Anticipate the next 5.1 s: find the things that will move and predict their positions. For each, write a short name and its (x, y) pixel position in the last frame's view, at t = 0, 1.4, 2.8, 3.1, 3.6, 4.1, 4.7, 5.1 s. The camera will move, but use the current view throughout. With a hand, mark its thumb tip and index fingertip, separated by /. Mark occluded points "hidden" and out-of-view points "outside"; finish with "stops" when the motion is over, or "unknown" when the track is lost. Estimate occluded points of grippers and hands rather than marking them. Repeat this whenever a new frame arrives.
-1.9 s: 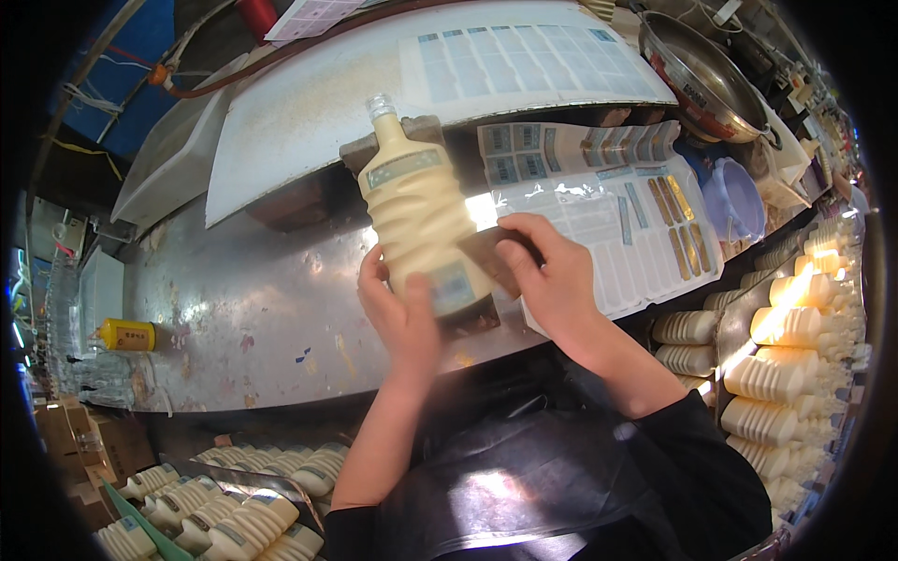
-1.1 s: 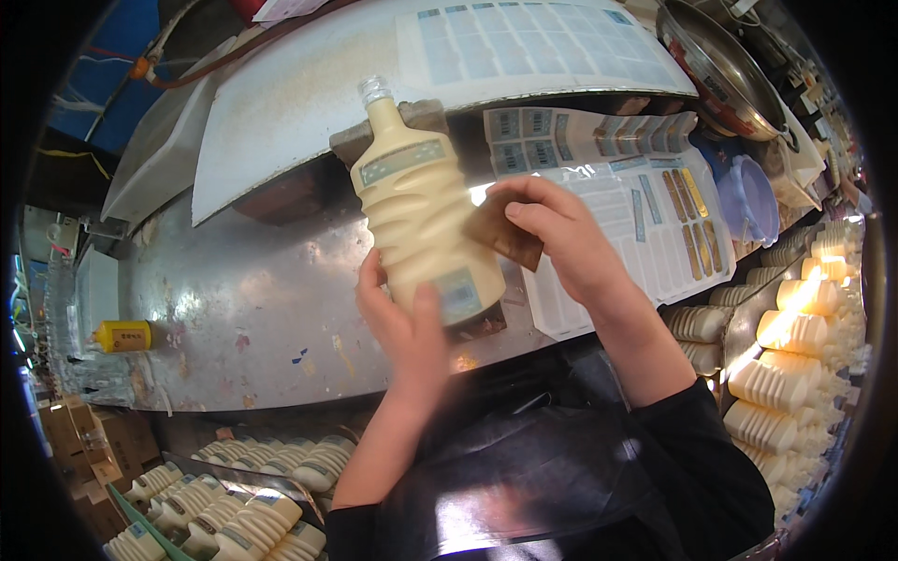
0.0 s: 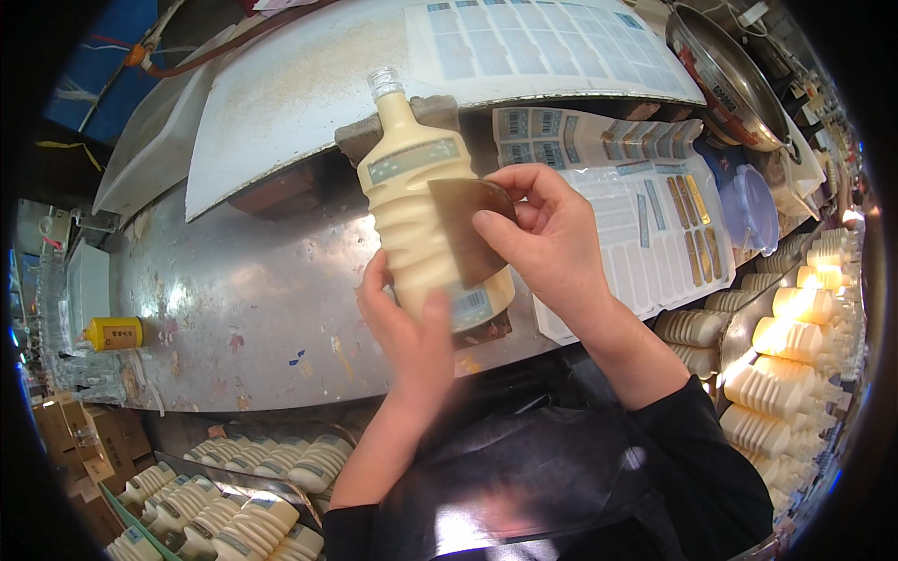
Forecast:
cream ribbed bottle: hidden (427, 214) (430, 216) (425, 219) (425, 213) (423, 211) (445, 204) (441, 235)
brown scraper card: (469, 227) (468, 228) (536, 337) (529, 339) (484, 280) (462, 310) (529, 265) (536, 300)
right hand: (481, 215)/(487, 182) (478, 215)/(487, 183) (507, 281)/(484, 255) (517, 271)/(494, 250) (509, 306)/(494, 293) (488, 327)/(471, 304) (487, 205)/(475, 198) (501, 267)/(488, 199)

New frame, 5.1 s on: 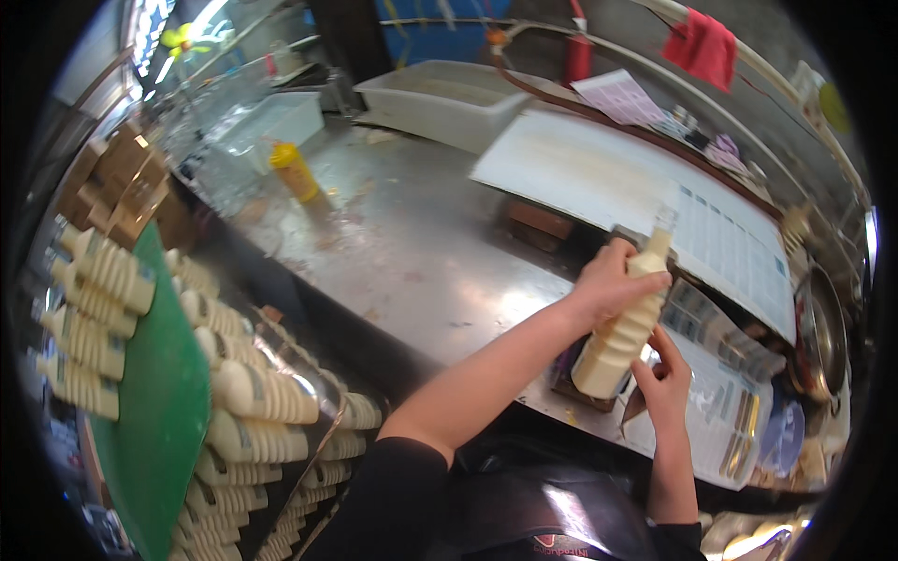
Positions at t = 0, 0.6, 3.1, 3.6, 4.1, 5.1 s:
cream ribbed bottle: (622, 320) (520, 350) hidden hidden hidden hidden
brown scraper card: (636, 400) (653, 388) (758, 553) outside (760, 541) (641, 423)
cream ribbed bottle: hidden hidden hidden outside (751, 495) (595, 313)
left hand: (661, 276)/(631, 253) (534, 341)/(506, 290) (677, 46)/(670, 16) (722, 225)/(728, 221) (699, 470)/(750, 423) (604, 338)/(582, 266)
right hand: (632, 365)/(650, 322) (652, 345)/(645, 324) unknown

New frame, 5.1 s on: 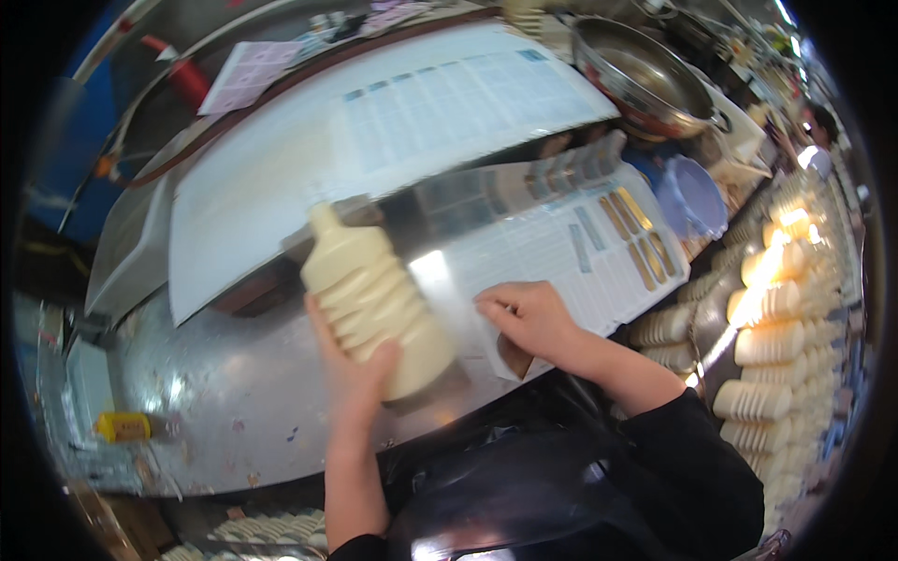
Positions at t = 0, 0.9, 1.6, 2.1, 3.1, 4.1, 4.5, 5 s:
brown scraper card: (515, 355) hidden (589, 391) (471, 335) (423, 309) (423, 312) (430, 311) (429, 308)
gold label strip: (640, 265) (639, 270) (578, 333) (357, 296) (329, 242) (341, 233) (342, 238) (337, 241)
left hand: (388, 344)/(310, 296) (435, 366)/(389, 328) (547, 336)/(548, 308) (349, 303)/(328, 277) (329, 287)/(296, 271) (345, 274)/(313, 258) (330, 272)/(316, 256) (336, 268)/(318, 257)
right hand: (489, 303)/(481, 291) (634, 315)/(633, 292) (568, 328)/(546, 314) (404, 287)/(405, 292) (376, 255)/(390, 257) (376, 256)/(383, 251) (366, 258)/(370, 245) (372, 254)/(369, 245)

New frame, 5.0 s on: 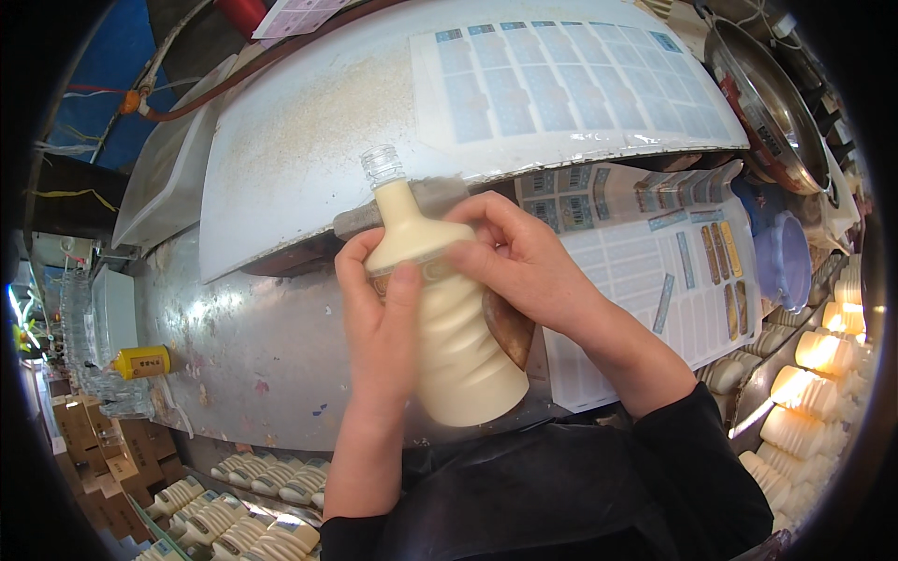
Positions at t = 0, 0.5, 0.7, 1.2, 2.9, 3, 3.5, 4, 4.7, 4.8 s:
brown scraper card: (509, 330) (509, 324) (506, 323) (507, 326) (507, 215) (518, 228) (508, 318) (510, 320) (512, 311) (523, 307)
left hand: (404, 261)/(382, 235) (399, 264)/(381, 236) (397, 263)/(381, 236) (416, 258)/(378, 235) (360, 254)/(385, 234) (350, 257)/(384, 237) (372, 256)/(404, 235) (374, 257)/(406, 235) (372, 268)/(398, 236) (363, 268)/(400, 238)
right hand: (453, 250)/(449, 232) (452, 241)/(448, 231) (451, 239)/(448, 231) (447, 251)/(448, 230) (513, 204)/(511, 175) (515, 200)/(508, 175) (453, 254)/(464, 226) (456, 254)/(467, 228) (468, 232)/(460, 224) (476, 225)/(459, 221)

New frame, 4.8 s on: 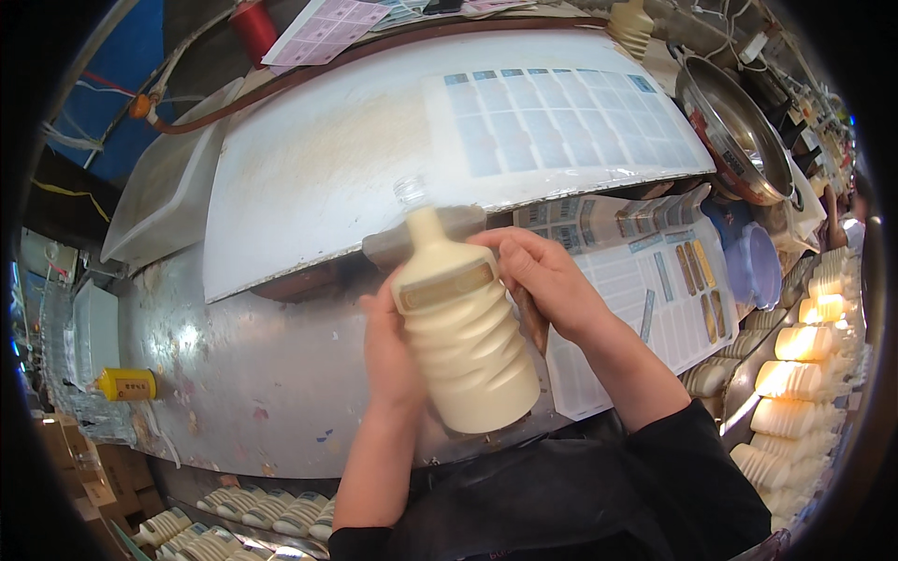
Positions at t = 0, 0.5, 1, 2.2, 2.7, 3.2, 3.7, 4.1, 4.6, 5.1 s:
brown scraper card: (532, 320) (536, 343) (542, 364) hidden (441, 240) (512, 227) (487, 231) (478, 234) (470, 225) (462, 216)
cream ribbed bottle: (460, 323) (463, 333) (468, 340) (471, 300) (476, 317) (472, 319) (462, 321) (465, 319) (463, 355) (457, 326)
gold label strip: (446, 285) (455, 312) (463, 324) (466, 276) (458, 279) (456, 281) (444, 285) (443, 285) (438, 284) (433, 283)
left hand: (383, 288)/(415, 262) (362, 312)/(428, 278) (381, 320)/(432, 282) (381, 296)/(425, 268) (363, 297)/(427, 263) (406, 291)/(417, 270) (480, 357)/(401, 294) (485, 366)/(420, 303) (483, 354)/(403, 298) (469, 354)/(383, 285)
right hand: (491, 248)/(472, 246) (506, 268)/(472, 256) (508, 291)/(477, 259) (449, 371)/(410, 345) (436, 254)/(426, 214) (518, 221)/(514, 183) (494, 221)/(489, 183) (491, 215)/(483, 175) (413, 251)/(407, 225) (481, 225)/(479, 176)

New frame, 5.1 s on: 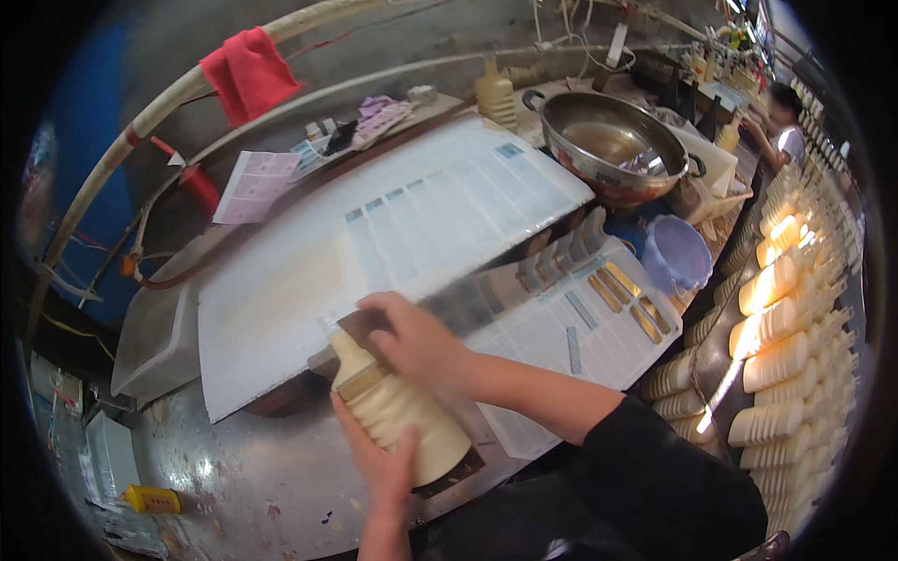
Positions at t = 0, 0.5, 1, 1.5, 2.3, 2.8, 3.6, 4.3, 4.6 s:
brown scraper card: (365, 330) (498, 388) (540, 345) (571, 476) (565, 464) (542, 464) (499, 462) (500, 460) (505, 457)
gold label strip: (362, 381) (369, 376) (369, 376) (369, 376) (361, 356) stops
blue label with gold emblem: hidden (528, 273) (523, 275) (540, 395) (515, 448) (421, 470) (422, 459) stops
left hand: (409, 428)/(332, 392) (431, 454)/(414, 423) outside outside (421, 459)/(378, 443) (406, 459)/(371, 432) (404, 455)/(371, 434) (406, 452)/(370, 432) (386, 463)/(367, 434)
right hand: (380, 332)/(369, 297) (489, 370)/(480, 362) (533, 311)/(535, 297) (556, 437)/(545, 414) (531, 438)/(529, 433) (454, 479)/(433, 465) (446, 433)/(441, 409) (447, 430)/(440, 409) (452, 419)/(437, 404)

